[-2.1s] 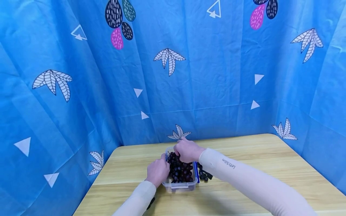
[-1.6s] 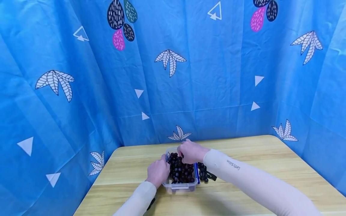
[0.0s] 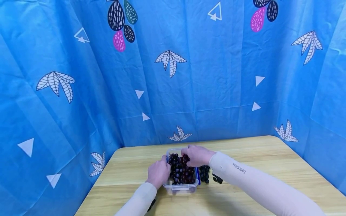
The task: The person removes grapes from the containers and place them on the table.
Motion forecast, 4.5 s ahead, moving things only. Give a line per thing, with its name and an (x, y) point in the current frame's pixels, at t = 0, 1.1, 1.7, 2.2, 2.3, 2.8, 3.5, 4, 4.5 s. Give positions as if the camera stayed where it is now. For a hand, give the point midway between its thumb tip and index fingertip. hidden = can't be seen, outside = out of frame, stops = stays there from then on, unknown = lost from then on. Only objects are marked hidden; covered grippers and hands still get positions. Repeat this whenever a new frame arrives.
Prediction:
red grape bunch: (188, 169) (187, 164) (188, 154) (194, 148) (196, 147) (208, 148) (221, 159) (228, 163) (229, 165)
right hand: (183, 163) (180, 154) (183, 144) (190, 137) (191, 136) (204, 136) (217, 147) (224, 151) (225, 154)

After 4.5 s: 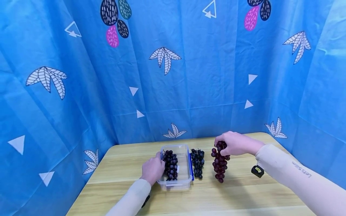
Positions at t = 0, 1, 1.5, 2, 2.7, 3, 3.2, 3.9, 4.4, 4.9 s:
right hand: (217, 150) (214, 146) (217, 148) (218, 154) (213, 151) (211, 150) stops

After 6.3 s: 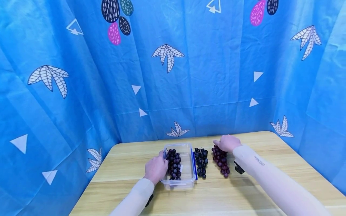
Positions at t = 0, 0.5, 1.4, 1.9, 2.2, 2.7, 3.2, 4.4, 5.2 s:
right hand: (217, 146) (214, 145) (213, 145) (213, 144) (214, 145) (217, 147) (216, 147) (216, 145) (204, 143)

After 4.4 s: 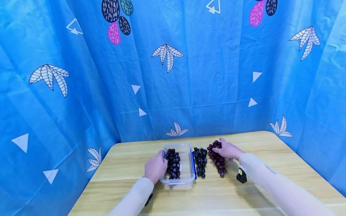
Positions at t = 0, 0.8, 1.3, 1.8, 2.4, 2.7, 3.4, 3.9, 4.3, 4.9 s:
right hand: (215, 144) (203, 142) (187, 145) (175, 148) (168, 152) (167, 151) (167, 156) (165, 154) (167, 157) (165, 157)

